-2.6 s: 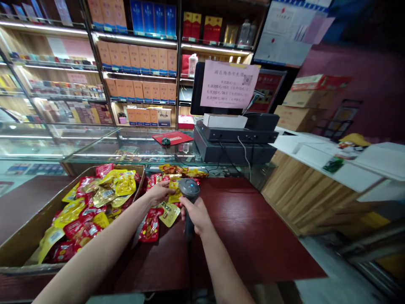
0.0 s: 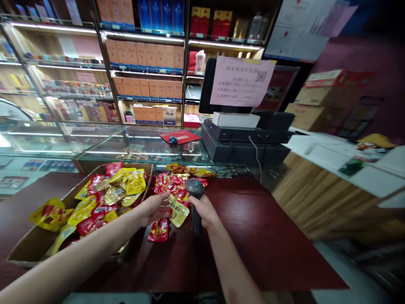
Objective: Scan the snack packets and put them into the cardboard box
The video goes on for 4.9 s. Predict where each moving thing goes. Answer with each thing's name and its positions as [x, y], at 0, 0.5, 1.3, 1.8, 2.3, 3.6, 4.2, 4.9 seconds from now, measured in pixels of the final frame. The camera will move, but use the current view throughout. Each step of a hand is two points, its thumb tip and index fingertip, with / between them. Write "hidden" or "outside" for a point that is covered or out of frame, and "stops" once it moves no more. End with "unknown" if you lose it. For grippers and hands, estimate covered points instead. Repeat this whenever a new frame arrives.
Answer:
handheld barcode scanner: [196, 201] [193, 208] [195, 206] [194, 206] [193, 209] [139, 180] [186, 219] [194, 186]
pale yellow snack packet: [178, 212] [176, 210] [181, 176] [182, 178] [182, 180] [114, 175] hidden hidden
red snack packet: [159, 230] [159, 230] [159, 230] [159, 230] [159, 230] [159, 230] [163, 226] [175, 177]
left hand: [172, 191]/[174, 197] [178, 193]/[179, 197] [178, 173]/[175, 169] [179, 176]/[175, 171] [179, 176]/[175, 172] [112, 167]/[119, 162] [176, 208]/[175, 207] [180, 174]/[176, 170]
right hand: [185, 197]/[185, 195] [186, 205]/[183, 202] [186, 202]/[185, 209] [184, 202]/[185, 209] [183, 206]/[184, 211] [125, 179]/[126, 175] [179, 213]/[179, 210] [186, 183]/[186, 187]

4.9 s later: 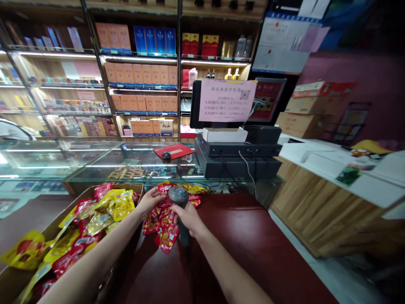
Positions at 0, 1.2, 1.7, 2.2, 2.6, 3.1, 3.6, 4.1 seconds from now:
handheld barcode scanner: [180, 209] [178, 203] [163, 197] [123, 194] [186, 198] [179, 202] stops
red snack packet: [165, 197] [163, 200] [149, 200] [104, 192] stops
red snack packet: hidden hidden hidden hidden [164, 205] [164, 204] [162, 190] [163, 192]
left hand: [168, 196]/[165, 190] [168, 196]/[164, 193] [147, 179]/[149, 178] [99, 172]/[100, 171] [165, 201]/[167, 196] [166, 208]/[165, 198] [164, 190]/[164, 187] [165, 191]/[165, 189]
right hand: [172, 207]/[172, 211] [171, 201]/[171, 203] [152, 196]/[154, 195] [111, 192]/[112, 190] [180, 196]/[179, 194] [173, 201]/[173, 199] [172, 198]/[174, 204] [171, 199]/[173, 203]

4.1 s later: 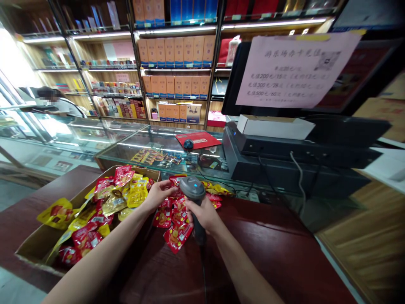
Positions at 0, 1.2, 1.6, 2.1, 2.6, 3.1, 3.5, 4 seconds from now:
handheld barcode scanner: [196, 204] [141, 187] [111, 182] [192, 200] [200, 203] [200, 200] [199, 202] [190, 205]
red snack packet: [178, 187] [136, 179] [106, 189] stops
red snack packet: hidden hidden hidden [177, 212] [184, 206] [181, 199] [174, 185] [174, 170]
left hand: [179, 188]/[180, 184] [122, 166]/[131, 170] unknown
right hand: [184, 201]/[187, 206] [128, 180]/[130, 178] [97, 180]/[100, 178] [184, 191]/[184, 189] [194, 197]/[193, 195] [194, 194]/[193, 192] [190, 197]/[190, 195] [181, 206]/[182, 207]

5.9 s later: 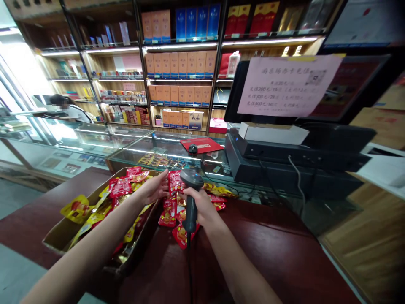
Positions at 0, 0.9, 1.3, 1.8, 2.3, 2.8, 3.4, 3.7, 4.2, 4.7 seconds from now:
handheld barcode scanner: [191, 195] [178, 192] [214, 206] [209, 207] [212, 203] [204, 207] [207, 205] [208, 205] [209, 204] [185, 199]
red snack packet: [175, 182] [88, 222] stops
red snack packet: hidden hidden [188, 215] [189, 212] [192, 197] [189, 180] [191, 193] [192, 192] [193, 193] [165, 192]
left hand: [171, 170]/[176, 178] [152, 171]/[158, 175] [198, 194]/[194, 202] [194, 213]/[192, 206] [194, 187]/[194, 190] [192, 178]/[188, 176] [194, 187]/[193, 182] [195, 189]/[194, 184] [195, 188]/[194, 185] [164, 173]/[170, 180]
right hand: [184, 190]/[186, 187] [170, 187]/[169, 183] [207, 199]/[206, 198] [203, 201]/[203, 200] [205, 198]/[205, 196] [195, 207]/[196, 207] [198, 204]/[198, 204] [199, 203]/[199, 205] [201, 200]/[200, 198] [176, 196]/[177, 192]

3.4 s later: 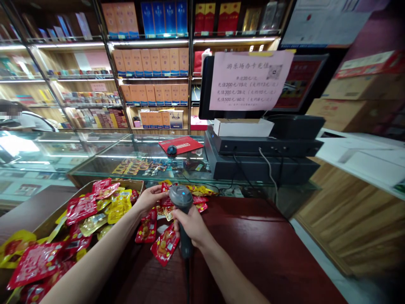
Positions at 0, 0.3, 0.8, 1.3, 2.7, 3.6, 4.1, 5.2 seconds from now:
handheld barcode scanner: [183, 213] [183, 212] [184, 211] [153, 213] [196, 209] [194, 204] [185, 213] [190, 209]
red snack packet: [166, 201] [167, 200] [168, 201] [129, 209] hidden hidden hidden hidden
gold foil snack packet: hidden hidden hidden hidden [174, 208] [169, 197] [162, 183] [169, 200]
left hand: [170, 193]/[169, 188] [170, 195]/[170, 189] [171, 195]/[170, 191] [128, 186]/[138, 192] [177, 194]/[179, 197] [175, 195]/[176, 193] [165, 185]/[164, 184] [167, 183]/[174, 192]
right hand: [172, 213]/[173, 213] [173, 212]/[173, 214] [175, 209]/[174, 206] [142, 211]/[144, 206] [189, 204]/[189, 201] [186, 200]/[186, 197] [175, 216]/[176, 216] [182, 205]/[182, 200]

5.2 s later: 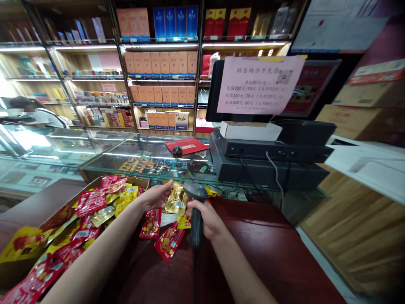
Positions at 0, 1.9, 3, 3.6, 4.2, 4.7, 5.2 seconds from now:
handheld barcode scanner: [196, 208] [191, 236] [203, 213] [204, 214] [161, 200] [131, 200] [202, 224]
red snack packet: [170, 241] [172, 228] [182, 199] [182, 200] [148, 198] [92, 238] [92, 238]
left hand: [174, 182]/[180, 191] [175, 238]/[174, 234] [184, 196]/[185, 193] [184, 198]/[185, 195] [144, 189]/[150, 188] [93, 186]/[105, 184] [184, 206]/[181, 207]
right hand: [189, 203]/[188, 198] [181, 232]/[180, 224] [193, 212]/[194, 214] [193, 212]/[193, 214] [149, 198]/[151, 193] [118, 198]/[120, 193] [193, 216]/[195, 214]

